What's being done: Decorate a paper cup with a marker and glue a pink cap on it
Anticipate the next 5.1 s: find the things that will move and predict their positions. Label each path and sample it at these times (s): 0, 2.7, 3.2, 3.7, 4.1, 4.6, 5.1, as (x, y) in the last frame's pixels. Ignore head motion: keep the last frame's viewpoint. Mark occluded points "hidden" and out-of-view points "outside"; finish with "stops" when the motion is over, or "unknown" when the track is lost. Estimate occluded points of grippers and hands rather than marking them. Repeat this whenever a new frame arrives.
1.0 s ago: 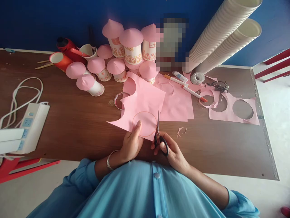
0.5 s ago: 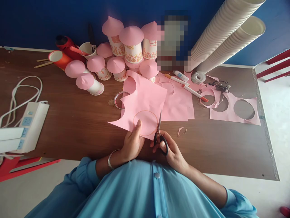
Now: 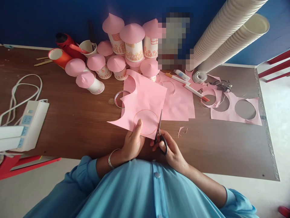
black-handled scissors: (159, 133) (159, 135) (159, 135) (159, 136) (158, 137) stops

